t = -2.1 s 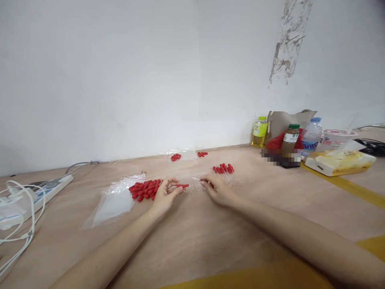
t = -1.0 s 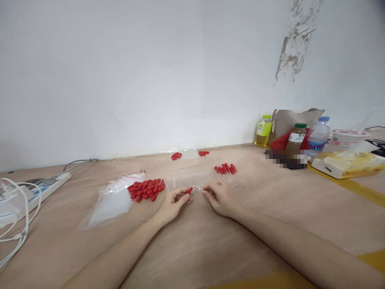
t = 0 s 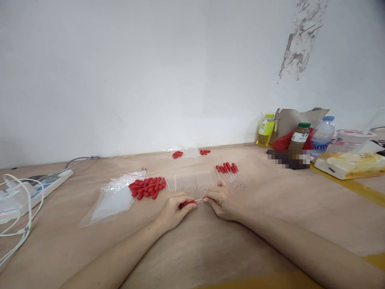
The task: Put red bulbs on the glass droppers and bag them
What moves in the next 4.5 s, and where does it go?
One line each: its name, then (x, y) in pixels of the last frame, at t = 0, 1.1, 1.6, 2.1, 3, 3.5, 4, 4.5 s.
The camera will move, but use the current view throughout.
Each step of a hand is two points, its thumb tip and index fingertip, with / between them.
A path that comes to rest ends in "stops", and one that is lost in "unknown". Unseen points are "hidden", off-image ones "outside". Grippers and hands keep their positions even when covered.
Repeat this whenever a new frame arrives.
red rubber bulb: (188, 203) (226, 165) hidden hidden hidden hidden hidden hidden
clear glass dropper tube: hidden hidden hidden hidden (206, 187) (202, 192) (201, 196) (203, 200)
left hand: (196, 204)/(197, 205) (192, 203)/(194, 203) (192, 203)/(194, 203) (189, 199)/(191, 199) (162, 173)/(160, 175) (195, 198)/(195, 199) (194, 199)/(195, 198) (196, 205)/(198, 205)
right hand: (207, 199)/(205, 203) (222, 169)/(227, 176) (221, 172)/(225, 177) (220, 172)/(221, 173) (214, 191)/(210, 192) (210, 194)/(208, 196) (209, 197)/(206, 198) (210, 197)/(206, 200)

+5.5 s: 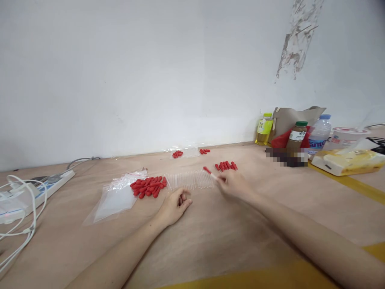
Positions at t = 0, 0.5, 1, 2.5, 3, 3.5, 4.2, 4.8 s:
red rubber bulb: (207, 170) (216, 167) stops
red rubber bulb: hidden hidden hidden (132, 176) (188, 185) (189, 188) (190, 199) (190, 202)
clear glass dropper tube: hidden hidden hidden (212, 178) (208, 177) (199, 187) (201, 196) (200, 200)
left hand: (191, 200)/(191, 194) (191, 201)/(193, 201) (192, 201)/(194, 201) (140, 176)/(137, 179) (188, 185)/(189, 181) (192, 192)/(194, 189) (195, 199)/(198, 202) (197, 203)/(198, 205)
right hand: (217, 179)/(219, 187) (221, 172)/(223, 177) (216, 173)/(218, 177) (220, 184)/(214, 181) (215, 182)/(208, 179) (209, 189)/(201, 188) (208, 195)/(202, 197) (203, 200)/(205, 206)

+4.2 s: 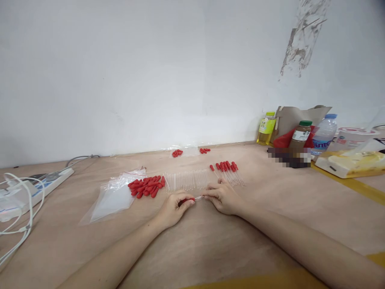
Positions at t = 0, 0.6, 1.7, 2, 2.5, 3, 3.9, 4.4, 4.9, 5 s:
red rubber bulb: (188, 200) (188, 203) (220, 166) hidden hidden hidden hidden hidden hidden hidden
red rubber bulb: hidden hidden hidden hidden hidden hidden (182, 184) (190, 193) (191, 200) (190, 200)
clear glass dropper tube: hidden hidden hidden hidden hidden (208, 167) (209, 180) (200, 192) (201, 197) (200, 197)
left hand: (194, 200)/(197, 203) (195, 204)/(197, 207) (191, 201)/(194, 201) (191, 201)/(195, 201) (191, 201)/(195, 201) (169, 181)/(167, 183) (183, 185)/(184, 182) (192, 196)/(195, 195) (195, 201)/(197, 204) (196, 202)/(198, 204)
right hand: (207, 196)/(201, 198) (202, 201)/(203, 207) (218, 170)/(221, 174) (218, 169)/(221, 174) (209, 175)/(210, 172) (210, 173)/(209, 172) (215, 183)/(211, 182) (206, 196)/(202, 195) stops

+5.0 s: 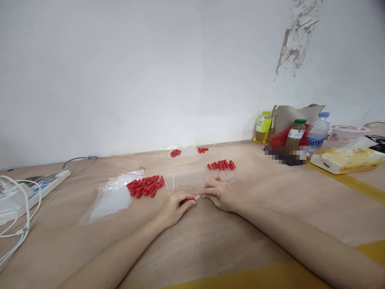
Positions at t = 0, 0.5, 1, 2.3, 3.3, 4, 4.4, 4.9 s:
red rubber bulb: (189, 199) (189, 203) (194, 186) (210, 167) hidden hidden hidden hidden
clear glass dropper tube: (199, 196) (198, 200) (204, 189) hidden hidden hidden hidden hidden
red rubber bulb: hidden hidden hidden hidden hidden (168, 202) (171, 209) (189, 194)
clear glass dropper tube: hidden hidden hidden hidden hidden (192, 186) (205, 199) (202, 195)
pile of red rubber bulbs: (145, 186) (145, 186) (145, 186) (145, 186) (155, 185) (159, 184) (154, 185) (154, 185)
left hand: (194, 201)/(196, 203) (195, 202)/(197, 204) (189, 193)/(190, 182) (192, 198)/(189, 202) (154, 177)/(153, 177) (169, 190)/(165, 188) (174, 216)/(170, 210) (187, 192)/(189, 193)
right hand: (205, 194)/(200, 196) (202, 198)/(203, 204) (209, 189)/(210, 192) (208, 174)/(209, 177) (170, 182)/(174, 183) (203, 188)/(204, 188) (214, 200)/(215, 197) (208, 194)/(210, 196)

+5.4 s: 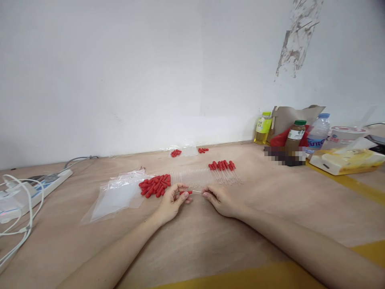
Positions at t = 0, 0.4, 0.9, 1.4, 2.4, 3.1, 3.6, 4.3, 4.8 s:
red rubber bulb: (186, 192) (189, 196) (184, 199) (185, 200) (214, 164) (211, 167) hidden hidden hidden
left hand: (189, 193)/(188, 188) (193, 198)/(194, 201) (191, 199)/(192, 203) (193, 201)/(193, 205) (187, 197)/(187, 194) (188, 200)/(189, 198) (188, 201)/(190, 202) (165, 186)/(160, 188) (165, 182)/(162, 186)
right hand: (206, 193)/(203, 197) (204, 196)/(202, 201) (200, 194)/(199, 198) (198, 197)/(201, 206) (213, 169)/(216, 174) (214, 174)/(214, 175) (213, 174)/(214, 175) (217, 168)/(217, 166) (223, 172)/(222, 173)

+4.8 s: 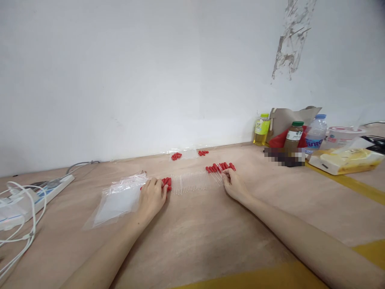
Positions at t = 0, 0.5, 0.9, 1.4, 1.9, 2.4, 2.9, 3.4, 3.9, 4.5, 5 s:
red rubber bulb: hidden (190, 196) (189, 197) (191, 205) (189, 209) (202, 181) (216, 168) hidden hidden hidden hidden
clear glass dropper tube: (220, 171) (200, 193) (199, 196) (201, 201) (200, 205) (211, 190) hidden hidden hidden hidden hidden
clear glass dropper tube: hidden hidden hidden hidden hidden hidden hidden hidden hidden (214, 161) (215, 190)
left hand: (167, 185)/(164, 189) (194, 199)/(194, 202) (193, 199)/(195, 200) (196, 206)/(198, 208) (197, 209)/(197, 212) (190, 201)/(189, 194) (192, 206)/(184, 212) (192, 206)/(184, 213) (192, 206)/(185, 212) (166, 179)/(164, 181) (176, 179)/(171, 179)
right hand: (224, 174)/(222, 175) (209, 195)/(207, 196) (209, 196)/(206, 199) (210, 197)/(207, 201) (205, 203)/(209, 212) (214, 191)/(214, 196) (216, 172)/(219, 178) (213, 173)/(221, 177) (210, 178)/(211, 177) (217, 167)/(217, 170) (224, 197)/(216, 190)

